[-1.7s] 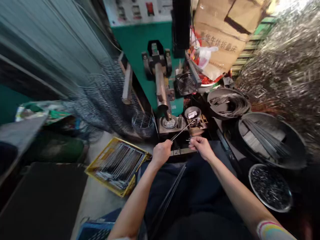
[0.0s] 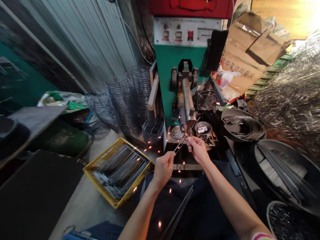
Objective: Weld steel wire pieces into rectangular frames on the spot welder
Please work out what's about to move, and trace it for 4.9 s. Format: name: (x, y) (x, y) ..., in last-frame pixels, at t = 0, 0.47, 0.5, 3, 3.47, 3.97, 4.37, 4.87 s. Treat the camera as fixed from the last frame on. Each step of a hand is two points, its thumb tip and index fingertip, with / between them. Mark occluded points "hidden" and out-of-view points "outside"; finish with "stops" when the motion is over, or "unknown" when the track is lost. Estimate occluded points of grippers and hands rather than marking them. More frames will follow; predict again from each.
rectangular steel wire frame: hidden hidden hidden (169, 183) (189, 161) (182, 166) (191, 205) (175, 181)
straight steel wire crossbar: hidden hidden hidden hidden hidden (275, 163) (270, 166) (244, 162)
left hand: (174, 155)/(177, 157) (174, 148)/(175, 153) (174, 147)/(176, 152) (155, 188)/(153, 189) (180, 160)/(177, 162) (143, 222)/(144, 213) outside/(149, 227) outside/(143, 222)
right hand: (189, 138)/(188, 143) (191, 137)/(192, 143) (191, 136)/(193, 143) (283, 186)/(293, 186) (283, 184)/(286, 186) (278, 172)/(273, 168) (267, 184)/(264, 173) (261, 204)/(252, 181)

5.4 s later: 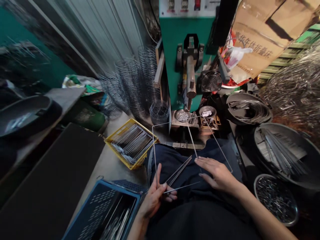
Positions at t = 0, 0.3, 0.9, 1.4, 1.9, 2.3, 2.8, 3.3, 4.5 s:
rectangular steel wire frame: (190, 152) (198, 152) (197, 149) (198, 146) (197, 145) (196, 145) (196, 143) (187, 107) (183, 94)
straight steel wire crossbar: (193, 141) (180, 143) (193, 142) (195, 140) (195, 139) (195, 138) (194, 137) (187, 106) (182, 93)
left hand: (168, 182)/(159, 168) (174, 179)/(166, 165) (172, 178)/(165, 163) (173, 176)/(166, 161) (172, 176)/(165, 160) (172, 176)/(165, 160) (172, 174)/(166, 159) (170, 126)/(165, 117) (167, 113)/(163, 106)
right hand: (200, 174)/(192, 162) (194, 180)/(184, 167) (206, 183)/(196, 169) (208, 180)/(198, 168) (208, 180)/(198, 167) (208, 179)/(198, 167) (207, 178)/(197, 165) (195, 129)/(193, 116) (211, 101)/(211, 101)

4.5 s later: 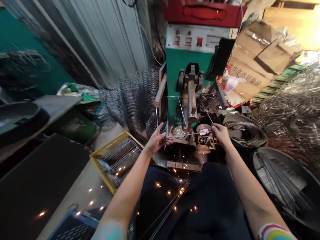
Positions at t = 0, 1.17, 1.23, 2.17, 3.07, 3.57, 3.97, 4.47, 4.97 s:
rectangular steel wire frame: (184, 116) (203, 141) (204, 143) hidden (193, 151) (187, 145) (185, 142) (185, 138) (183, 137)
small steel wire piece: hidden hidden hidden hidden hidden (189, 146) (188, 142) (188, 137) (187, 135)
right hand: (211, 125)/(211, 125) (273, 225)/(272, 220) (272, 225)/(270, 221) (275, 213)/(268, 206) (240, 195)/(238, 194) (191, 147)/(190, 150) (189, 143)/(188, 146) (189, 138)/(189, 141) (188, 136)/(188, 139)

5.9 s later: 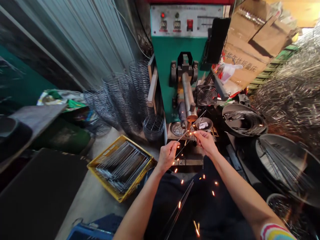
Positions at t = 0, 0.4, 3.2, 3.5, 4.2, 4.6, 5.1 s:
rectangular steel wire frame: (187, 135) (184, 142) hidden hidden hidden hidden hidden
rectangular steel wire frame: hidden hidden (184, 155) (196, 165) (148, 178) (185, 181) (203, 176)
straight steel wire crossbar: hidden hidden hidden hidden (236, 157) (232, 173) (201, 166)
left hand: (176, 144)/(180, 145) (173, 154)/(177, 153) (171, 174)/(161, 182) (153, 204)/(157, 213) (140, 235)/(125, 217) (156, 229)/(147, 208) (174, 220)/(161, 196)
right hand: (195, 133)/(195, 139) (192, 181)/(192, 184) (283, 166)/(281, 165) (296, 168)/(288, 162) (244, 180)/(240, 166) (249, 211)/(237, 186) (220, 216)/(208, 197)

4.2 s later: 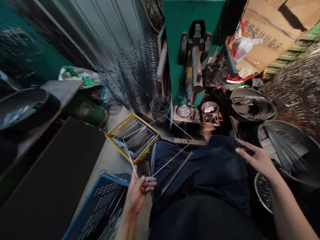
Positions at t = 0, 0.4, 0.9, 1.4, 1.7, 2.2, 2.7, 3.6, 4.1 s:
rectangular steel wire frame: (155, 143) (186, 149) (201, 144) (205, 147) (203, 144) (203, 143) (201, 141) (196, 124) (189, 89)
straight steel wire crossbar: (234, 132) (227, 140) (200, 136) (192, 141) (199, 137) (201, 136) (200, 135) (198, 124) (188, 88)
left hand: (148, 177)/(137, 167) (160, 174)/(153, 163) (174, 169)/(165, 156) (178, 171)/(168, 158) (174, 175)/(166, 159) (176, 174)/(166, 158) (174, 174)/(166, 157) (174, 151)/(166, 137) (170, 109)/(163, 101)
right hand: (237, 150)/(236, 141) (235, 166)/(229, 149) (211, 172)/(203, 159) (203, 179)/(195, 164) (210, 180)/(201, 165) (213, 180)/(204, 165) (212, 178)/(203, 164) (203, 154)/(197, 143) (197, 109)/(196, 100)

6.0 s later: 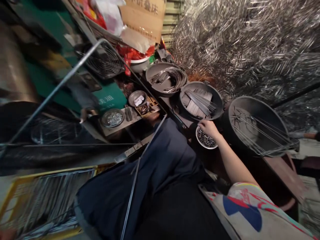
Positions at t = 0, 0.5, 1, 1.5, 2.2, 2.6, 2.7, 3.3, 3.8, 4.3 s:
rectangular steel wire frame: hidden (120, 128) (118, 136) (112, 132) (101, 135) (84, 139) (82, 137) (73, 135) (73, 135) (76, 127)
small steel wire piece: hidden hidden hidden hidden (111, 130) (86, 134) (84, 134) (77, 128) (78, 126) (81, 119)
right hand: (198, 125)/(197, 125) (207, 129)/(207, 129) (206, 125)/(209, 128) (164, 123)/(159, 120) (109, 132)/(119, 135) (84, 135)/(96, 138) (82, 135)/(94, 137) (74, 130)/(89, 131) (77, 127)/(91, 131) (75, 120)/(93, 123)

